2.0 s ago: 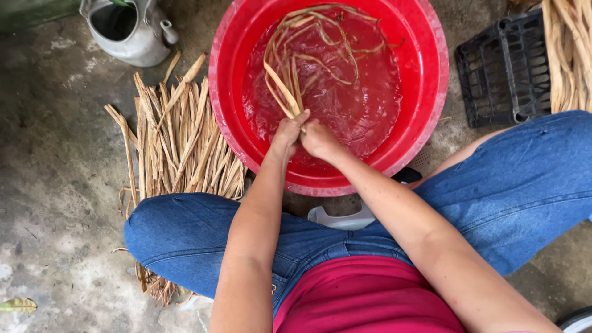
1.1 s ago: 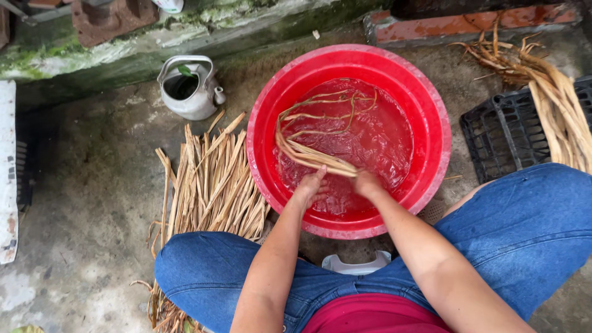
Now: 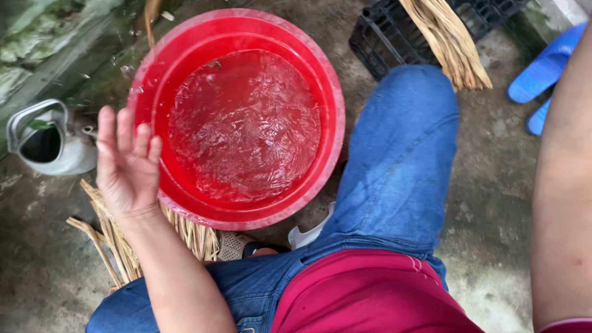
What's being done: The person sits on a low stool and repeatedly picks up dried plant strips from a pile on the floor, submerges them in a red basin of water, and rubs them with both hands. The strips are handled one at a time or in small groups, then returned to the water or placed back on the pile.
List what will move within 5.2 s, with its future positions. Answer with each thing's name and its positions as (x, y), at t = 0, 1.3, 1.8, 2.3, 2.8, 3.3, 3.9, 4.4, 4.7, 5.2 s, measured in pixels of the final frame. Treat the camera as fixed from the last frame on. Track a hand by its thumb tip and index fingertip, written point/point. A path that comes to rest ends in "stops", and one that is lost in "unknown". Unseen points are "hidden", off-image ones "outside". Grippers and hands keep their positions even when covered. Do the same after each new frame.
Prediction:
bunch of dried plant strips: hidden hidden hidden hidden (160, 211) (58, 239) (192, 162) (288, 26) (238, 83) (223, 107)
left hand: (105, 146)/(108, 115) (108, 233)/(111, 228) (136, 211)/(122, 209) (137, 205)/(131, 210) (166, 213)/(155, 223) (44, 219)/(47, 214) (195, 187)/(188, 172) (138, 262)/(124, 253) (147, 223)/(129, 213) (229, 193)/(217, 178)
right hand: (420, 28)/(422, 26) (315, 53)/(299, 35) (328, 69)/(311, 56) (341, 71)/(327, 58) (321, 84)/(305, 71) (298, 86)/(283, 71) (206, 128)/(191, 125) outside (275, 105)/(274, 91) (283, 131)/(286, 124)

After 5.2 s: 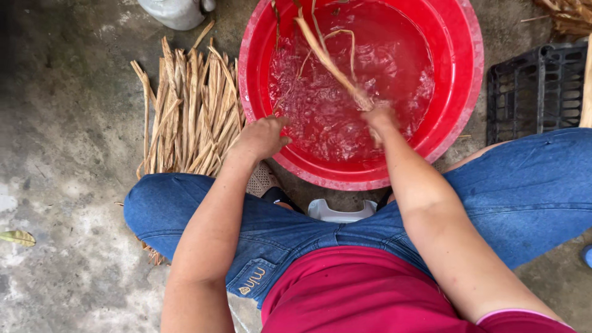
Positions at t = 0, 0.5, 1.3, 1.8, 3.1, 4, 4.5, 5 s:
bunch of dried plant strips: (326, 57) (324, 64) (360, 87) (284, 56) (332, 75) (322, 66) (312, 94) (318, 85)
left hand: (291, 140)/(288, 120) (328, 119)/(319, 107) (346, 131)/(340, 138) (278, 94)/(277, 79) (342, 125)/(343, 124) (311, 121)/(308, 121) (269, 105)/(272, 106) (313, 131)/(313, 132)
right hand: (361, 115)/(367, 110) (336, 99)/(329, 101) (376, 73)/(375, 71) (360, 59)/(353, 77) (320, 79)/(317, 79) (308, 99)/(304, 108) (392, 88)/(387, 91) (308, 98)/(300, 114)

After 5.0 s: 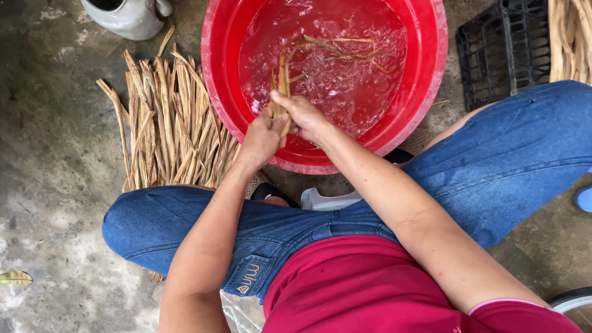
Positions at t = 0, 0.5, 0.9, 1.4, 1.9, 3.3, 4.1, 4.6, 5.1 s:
bunch of dried plant strips: (285, 69) (258, 84) (296, 83) (266, 94) (284, 77) (257, 99) (337, 57) (283, 71) (283, 53)
left hand: (287, 118)/(289, 120) (177, 109)/(190, 108) (299, 130)/(300, 130) (172, 104)/(188, 107) (295, 119)/(295, 123) (228, 109)/(243, 109) (266, 98)/(267, 89) (269, 70)/(286, 87) (284, 79)/(289, 90)
right hand: (277, 85)/(272, 103) (378, 49)/(361, 61) (283, 79)/(278, 85) (384, 56)/(370, 56) (279, 87)/(268, 93) (264, 133)/(254, 68) (330, 96)/(327, 89) (273, 100)/(274, 109) (292, 69)/(288, 84)

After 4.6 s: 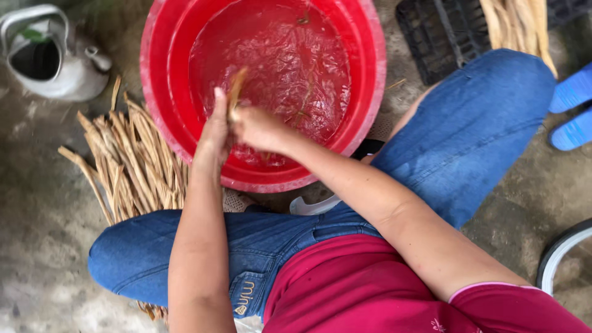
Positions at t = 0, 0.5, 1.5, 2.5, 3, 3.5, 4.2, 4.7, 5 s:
bunch of dried plant strips: (237, 93) (230, 76) (242, 89) (268, 107) (205, 96) (272, 108) (221, 66) (270, 46) (274, 48)
left hand: (222, 95)/(245, 106) (238, 101)/(246, 109) (250, 111)/(252, 113) (281, 143)/(279, 151) (217, 113)/(225, 105) (268, 133)/(272, 121) (181, 109)/(165, 86) (234, 118)/(221, 104) (265, 115)/(257, 117)
right hand: (234, 122)/(238, 130) (242, 89)/(244, 103) (241, 97)/(241, 104) (256, 102)/(259, 104) (259, 88)/(251, 99) (282, 64)/(282, 61) (301, 47)/(294, 44) (309, 113)/(308, 97) (297, 125)/(290, 117)

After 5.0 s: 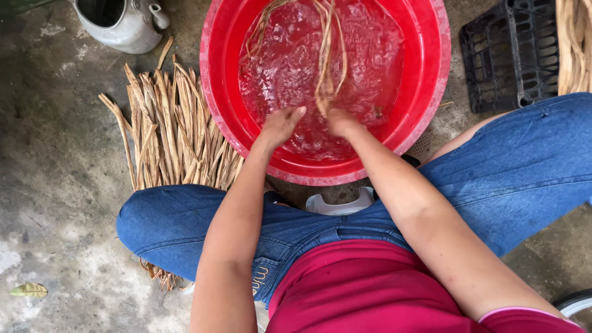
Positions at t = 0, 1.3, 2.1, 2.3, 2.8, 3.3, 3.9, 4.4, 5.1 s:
bunch of dried plant strips: hidden hidden hidden hidden (202, 145) (185, 122) (236, 80) (325, 34) (313, 62)
left hand: (306, 107)/(295, 107) (223, 77)/(228, 71) (145, 108)/(145, 106) (163, 122)/(159, 122) (217, 153)/(194, 151) (179, 129)/(176, 135) (215, 102)/(207, 83) (252, 65)/(249, 42) (313, 125)/(304, 121)
right hand: (332, 124)/(326, 114) outside (454, 41)/(458, 14) (436, 40)/(436, 14) (434, 51)/(426, 26) (421, 52)/(411, 27) (315, 102)/(292, 21) (332, 56)/(348, 39) (340, 98)/(347, 91)

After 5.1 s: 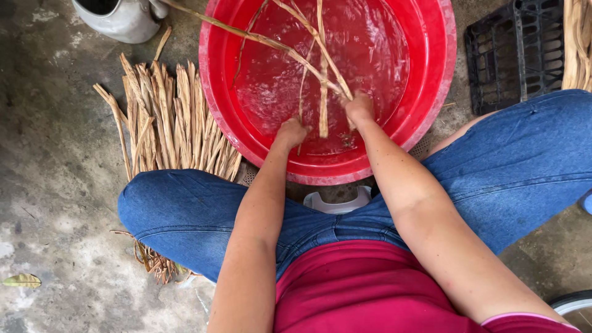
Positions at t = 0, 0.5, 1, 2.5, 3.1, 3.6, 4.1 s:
bunch of dried plant strips: (314, 60) (310, 66) (303, 57) (268, 58) (290, 80) (265, 65) (290, 67)
left hand: (313, 124)/(304, 120) (311, 115)/(305, 112) (312, 123)/(314, 128) (238, 93)/(242, 93) (295, 125)/(295, 123) (243, 94)/(249, 87) (286, 119)/(286, 130)
right hand: (341, 98)/(348, 92) (325, 109)/(328, 110) (329, 104)/(330, 115) (323, 67)/(330, 68) (300, 88)/(297, 99) (294, 78)/(290, 87) (307, 82)/(300, 92)

